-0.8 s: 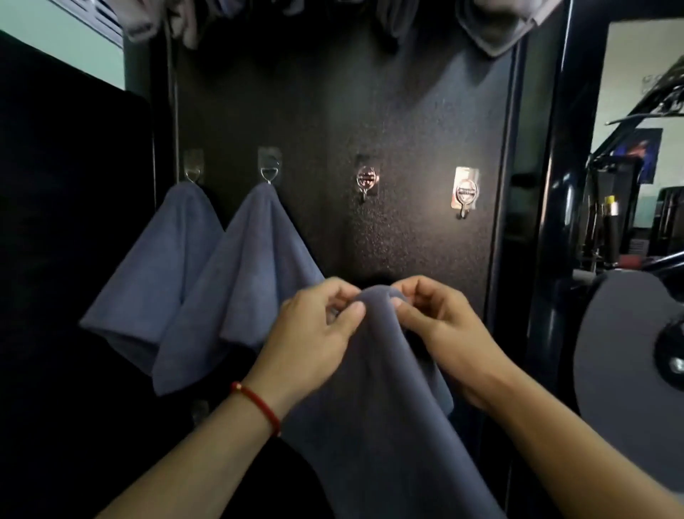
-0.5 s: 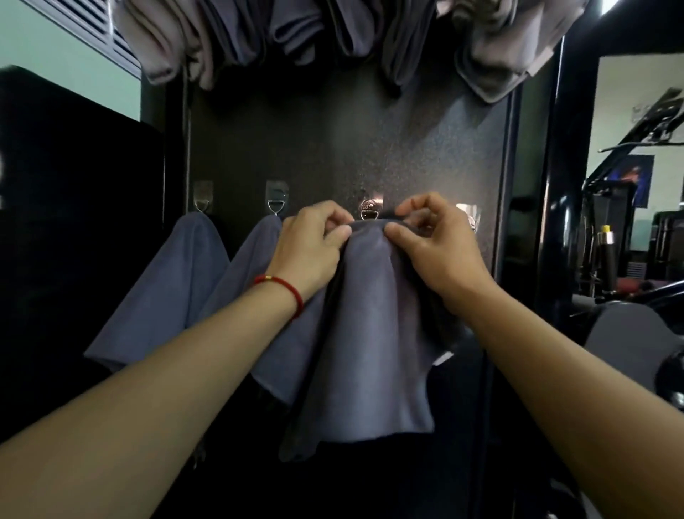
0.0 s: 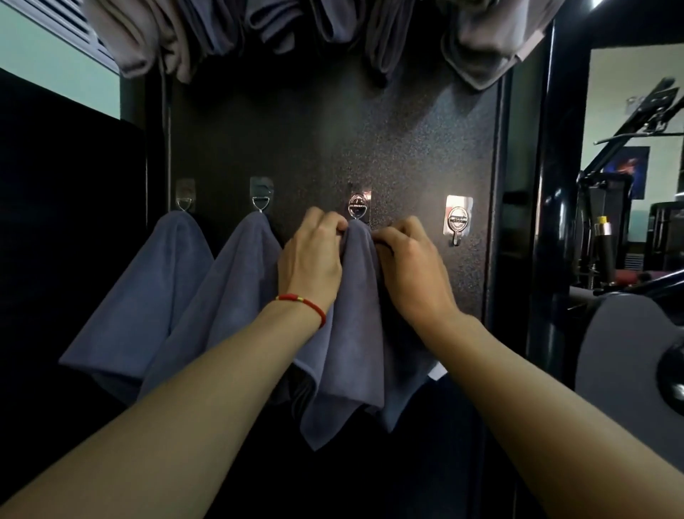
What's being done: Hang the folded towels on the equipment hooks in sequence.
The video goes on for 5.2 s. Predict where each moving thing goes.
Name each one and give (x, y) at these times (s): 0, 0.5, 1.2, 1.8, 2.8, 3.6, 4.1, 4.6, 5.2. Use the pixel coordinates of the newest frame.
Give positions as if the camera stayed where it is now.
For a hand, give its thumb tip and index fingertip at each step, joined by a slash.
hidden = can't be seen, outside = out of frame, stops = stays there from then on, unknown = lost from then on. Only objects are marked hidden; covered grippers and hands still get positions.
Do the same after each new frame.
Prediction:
blue-gray towel: hidden hidden hidden outside outside outside (517, 468) (487, 326) (457, 350)
left hand: (342, 233)/(344, 226) (355, 310)/(344, 305) (361, 349)/(377, 300) outside outside (490, 468)/(477, 433) (469, 349)/(469, 325) (452, 215)/(458, 213) (432, 308)/(439, 278)
right hand: (374, 244)/(371, 242) (403, 315)/(381, 289) (404, 359)/(389, 331) outside outside (498, 461)/(496, 433) (517, 346)/(501, 346) (520, 216)/(511, 206) (490, 287)/(477, 278)

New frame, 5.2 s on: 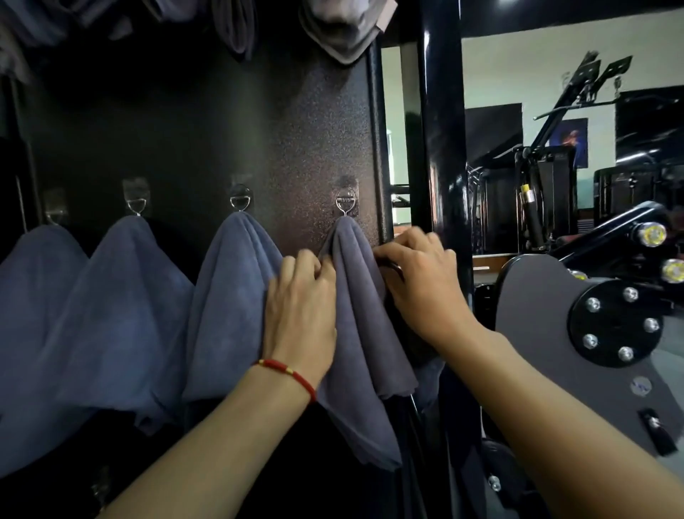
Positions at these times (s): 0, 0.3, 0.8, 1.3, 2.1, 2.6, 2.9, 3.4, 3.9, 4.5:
blue-gray towel: (366, 332) (378, 344) (358, 317) (358, 317) (358, 317) (358, 317) (358, 317) (358, 317) hidden hidden
left hand: (319, 292)/(331, 261) (342, 315)/(343, 281) (378, 330)/(355, 270) (463, 411)/(459, 347) outside outside outside outside outside (55, 517)/outside
right hand: (385, 263)/(373, 256) (389, 314)/(379, 292) (400, 340)/(389, 312) (471, 408)/(455, 402) outside outside outside outside outside outside

